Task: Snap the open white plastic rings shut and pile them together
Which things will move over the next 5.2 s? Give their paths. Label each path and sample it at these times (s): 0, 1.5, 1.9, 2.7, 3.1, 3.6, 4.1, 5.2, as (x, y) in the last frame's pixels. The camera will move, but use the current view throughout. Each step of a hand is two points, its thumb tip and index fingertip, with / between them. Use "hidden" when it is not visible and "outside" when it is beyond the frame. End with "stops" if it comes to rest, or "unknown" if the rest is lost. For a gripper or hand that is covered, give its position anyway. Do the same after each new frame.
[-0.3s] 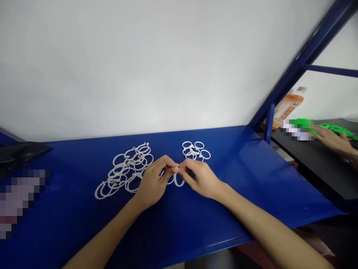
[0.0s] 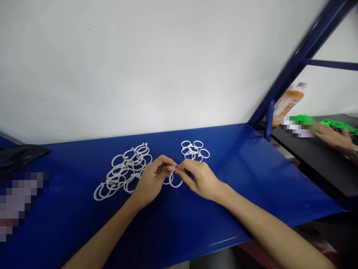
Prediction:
white plastic snap ring: (176, 178) (200, 147) hidden hidden hidden hidden hidden hidden
white plastic snap ring: (167, 177) (172, 172) (173, 165) (178, 180) (186, 156) (196, 148) hidden hidden
white plastic snap ring: hidden hidden hidden hidden hidden (146, 152) (171, 159) (180, 166)
left hand: (174, 165)/(173, 167) (170, 165)/(167, 170) (176, 169)/(177, 159) (169, 170)/(174, 165) (165, 159)/(164, 152) (148, 153)/(152, 150) (174, 165)/(177, 164) (175, 162)/(175, 162)
right hand: (178, 172)/(179, 176) (200, 141)/(196, 141) (179, 167)/(178, 163) (180, 174)/(178, 180) (186, 157)/(185, 157) (197, 144)/(197, 146) (182, 159)/(183, 157) (180, 161)/(177, 162)

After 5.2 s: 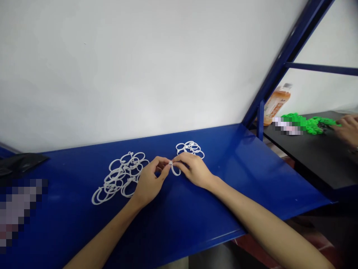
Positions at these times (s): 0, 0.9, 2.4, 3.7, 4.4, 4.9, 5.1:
white plastic snap ring: (175, 168) (169, 175) (193, 153) hidden hidden hidden hidden
white plastic snap ring: hidden hidden hidden (168, 162) (169, 180) (190, 150) (189, 152)
left hand: (170, 165)/(170, 164) (169, 167)/(166, 168) (139, 160)/(148, 156) (165, 165)/(165, 162) (162, 167)/(165, 172) (159, 169)/(155, 160) (155, 169)/(157, 163)
right hand: (175, 163)/(172, 165) (173, 170)/(175, 175) (193, 152)/(190, 153) (170, 170)/(170, 171) (170, 175)/(168, 180) (189, 147)/(186, 146) (188, 152)/(186, 150)

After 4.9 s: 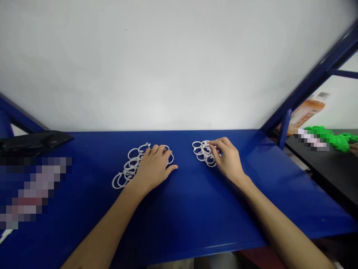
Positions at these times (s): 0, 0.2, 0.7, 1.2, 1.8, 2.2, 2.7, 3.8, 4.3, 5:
white plastic snap ring: (167, 158) (168, 159) (177, 160) (191, 165) (194, 167) (194, 167) (191, 173) (206, 150) (207, 152) hidden
white plastic snap ring: hidden hidden hidden hidden (183, 165) hidden hidden (179, 163) (179, 165) (189, 171)
left hand: (175, 163)/(171, 154) (172, 163)/(173, 157) (180, 164)/(182, 161) (193, 172)/(191, 164) (181, 163)/(185, 160) (186, 167)/(190, 158) (183, 160)/(187, 166) (183, 166)/(182, 157) (183, 168)/(179, 161) (189, 163)/(187, 161)
right hand: (211, 146)/(207, 145) (207, 151)/(204, 149) (208, 150)/(204, 148) (195, 161)/(191, 159) (196, 163)/(194, 165) (197, 160)/(195, 162) (193, 166)/(193, 170) (204, 146)/(205, 148) (205, 146)/(207, 148) (193, 164)/(190, 166)

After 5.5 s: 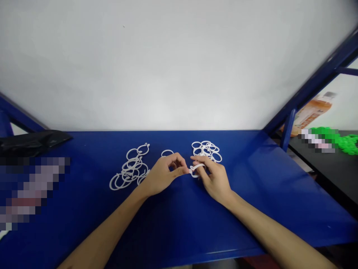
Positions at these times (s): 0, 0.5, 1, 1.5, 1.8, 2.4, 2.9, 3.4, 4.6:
white plastic snap ring: (196, 170) (195, 177) (189, 176) (193, 167) (184, 170) (186, 161) (212, 151) hidden hidden
white plastic snap ring: hidden (163, 162) (163, 162) (163, 162) (163, 162) (165, 162) (166, 162) (177, 162) (191, 181)
left hand: (190, 167)/(185, 170) (193, 173)/(192, 174) (181, 167)/(186, 165) (189, 168)/(190, 163) (183, 164)/(188, 164) (181, 158)/(184, 150) (164, 159)/(169, 154) (173, 156)/(173, 159) (189, 168)/(186, 176)
right hand: (196, 164)/(190, 158) (194, 168)/(184, 161) (192, 172)/(186, 172) (195, 164)/(193, 164) (196, 165)/(188, 156) (196, 165)/(193, 164) (209, 149)/(210, 150) (197, 158)/(197, 156) (193, 174)/(189, 177)

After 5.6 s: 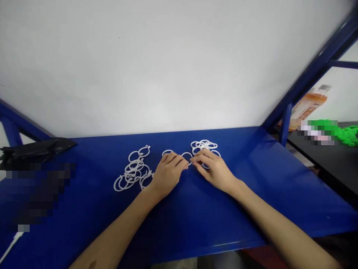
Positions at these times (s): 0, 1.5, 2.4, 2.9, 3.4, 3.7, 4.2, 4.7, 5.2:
white plastic snap ring: (186, 158) (202, 154) hidden hidden hidden hidden hidden hidden hidden
white plastic snap ring: (168, 155) (168, 155) (191, 162) (187, 172) (190, 173) (189, 179) (190, 175) (213, 148) (213, 149)
white plastic snap ring: (144, 152) (144, 152) (144, 152) (144, 152) (144, 152) (144, 152) (144, 152) (152, 152) (161, 151)
white plastic snap ring: (134, 156) (134, 156) (134, 156) (134, 156) (134, 156) (134, 156) (134, 156) (148, 159) (163, 163)
left hand: (188, 166)/(188, 167) (140, 171)/(148, 164) (190, 164)/(189, 170) (189, 165)/(185, 166) (190, 167)/(183, 166) (191, 169)/(186, 172) (190, 168)/(185, 172) (155, 152)/(152, 148) (162, 154)/(162, 154)
right hand: (195, 163)/(190, 163) (200, 157)/(198, 156) (192, 167)/(187, 159) (189, 170)/(190, 168) (191, 168)/(185, 168) (189, 173)/(190, 178) (190, 171)/(186, 168) (214, 147)/(211, 148) (216, 145)/(211, 144)

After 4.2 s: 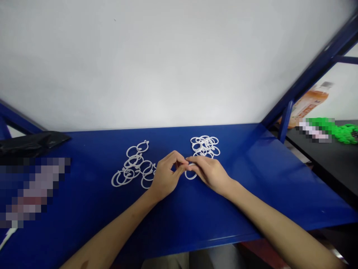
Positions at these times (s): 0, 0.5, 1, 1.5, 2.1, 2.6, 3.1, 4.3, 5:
white plastic snap ring: (191, 171) (213, 144) (213, 145) hidden hidden hidden hidden hidden hidden
white plastic snap ring: (143, 146) (151, 147) (160, 147) (187, 161) (191, 171) (196, 156) (219, 148) hidden hidden
white plastic snap ring: (133, 152) (147, 155) (163, 159) (181, 163) (180, 158) (179, 158) (179, 159) (183, 165) (188, 176)
left hand: (190, 163)/(186, 168) (154, 148)/(151, 143) (162, 150)/(162, 149) (186, 162)/(188, 156) (188, 162)/(184, 166) (183, 158)/(182, 155) (182, 167)/(186, 153) (184, 163)/(180, 164) (190, 165)/(182, 169)
right hand: (190, 167)/(187, 164) (214, 143)/(211, 143) (216, 141)/(212, 140) (192, 163)/(189, 157) (192, 165)/(190, 170) (199, 154)/(197, 153) (219, 144)/(218, 144) (185, 176)/(184, 163) (191, 171)/(187, 175)

